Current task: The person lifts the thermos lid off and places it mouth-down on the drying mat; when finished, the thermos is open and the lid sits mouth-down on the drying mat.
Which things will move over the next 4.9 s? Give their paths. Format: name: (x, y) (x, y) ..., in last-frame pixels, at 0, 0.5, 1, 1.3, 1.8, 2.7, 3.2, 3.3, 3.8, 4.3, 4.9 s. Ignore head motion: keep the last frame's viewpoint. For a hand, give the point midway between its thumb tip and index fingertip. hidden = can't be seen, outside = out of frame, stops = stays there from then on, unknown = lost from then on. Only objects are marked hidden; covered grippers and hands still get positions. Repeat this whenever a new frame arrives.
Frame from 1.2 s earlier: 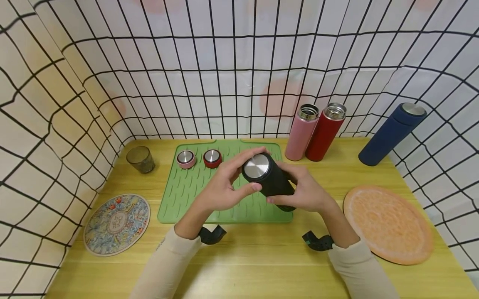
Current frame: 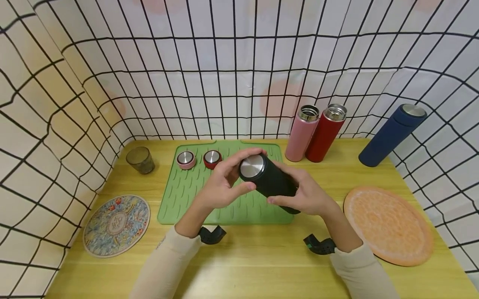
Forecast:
black thermos body: (276, 184) (278, 175) (278, 177) (278, 175) (279, 177) (279, 179) (283, 177) stops

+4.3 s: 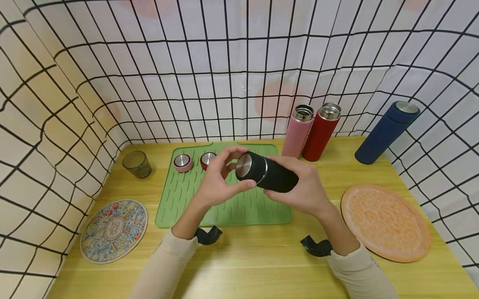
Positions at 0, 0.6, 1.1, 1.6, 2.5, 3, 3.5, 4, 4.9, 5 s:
black thermos body: (281, 177) (281, 177) (282, 178) (284, 172) (339, 146) (350, 140) (350, 136) (346, 133) stops
black thermos lid: (250, 167) (249, 168) (250, 170) (246, 162) (231, 148) (230, 149) (234, 156) (236, 160) (240, 160) (241, 160)
left hand: (255, 165) (257, 166) (254, 168) (251, 162) (235, 147) (235, 146) (239, 154) (241, 158) stops
right hand: (269, 175) (269, 176) (269, 178) (274, 170) (342, 133) (357, 126) (356, 123) stops

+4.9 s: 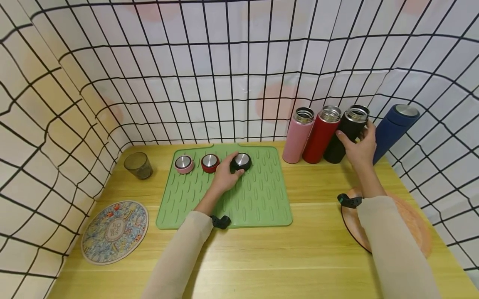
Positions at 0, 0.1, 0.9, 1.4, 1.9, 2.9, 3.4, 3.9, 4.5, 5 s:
blue thermos body: (386, 136) (386, 136) (386, 136) (386, 136) (386, 136) (383, 138) (383, 138) (380, 145) (350, 158) (317, 170)
blue thermos lid: (403, 115) (403, 115) (403, 115) (403, 115) (403, 115) (404, 115) (404, 115) (400, 120) (360, 132) (316, 147)
left hand: (244, 160) (244, 160) (241, 157) (243, 162) (250, 165) (263, 165) (268, 168) (272, 171) stops
right hand: (353, 124) (354, 124) (369, 129) (387, 130) (399, 135) (392, 133) (388, 130) (386, 136) (351, 150) (317, 162)

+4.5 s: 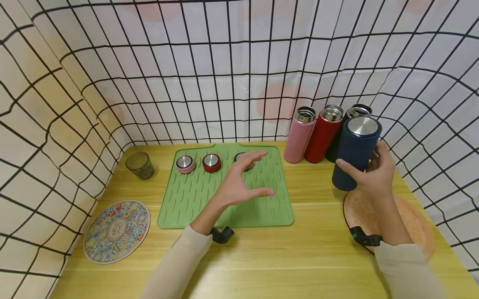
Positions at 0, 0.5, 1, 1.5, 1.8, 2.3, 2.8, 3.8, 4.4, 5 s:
blue thermos body: (354, 158) (320, 169) (299, 178) (294, 187) (291, 189) (287, 186) (291, 178) (292, 179) (295, 179) (297, 182)
blue thermos lid: (362, 131) (318, 146) (280, 167) (270, 180) (267, 181) (263, 170) (265, 166) (264, 167) (266, 169) (269, 174)
right hand: (354, 150) (319, 162) (295, 177) (285, 187) (285, 191) (278, 184) (282, 178) (283, 178) (285, 180) (286, 182)

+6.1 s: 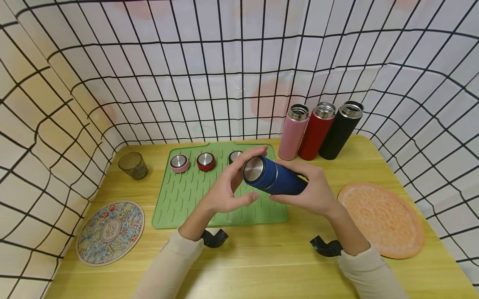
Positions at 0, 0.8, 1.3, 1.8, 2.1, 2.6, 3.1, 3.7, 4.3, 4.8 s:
blue thermos body: (287, 181) (288, 184) (285, 181) (287, 170) (294, 168) (317, 154) (346, 142) (380, 131) stops
blue thermos lid: (257, 171) (258, 174) (253, 170) (244, 159) (243, 157) (241, 154) (246, 148) (253, 152) (260, 154) (263, 158)
left hand: (265, 170) (263, 172) (261, 170) (250, 159) (247, 153) (247, 152) (250, 147) (257, 151) (264, 152) (267, 155)
right hand: (276, 180) (277, 183) (274, 180) (282, 169) (291, 160) (320, 144) (352, 132) (389, 118) stops

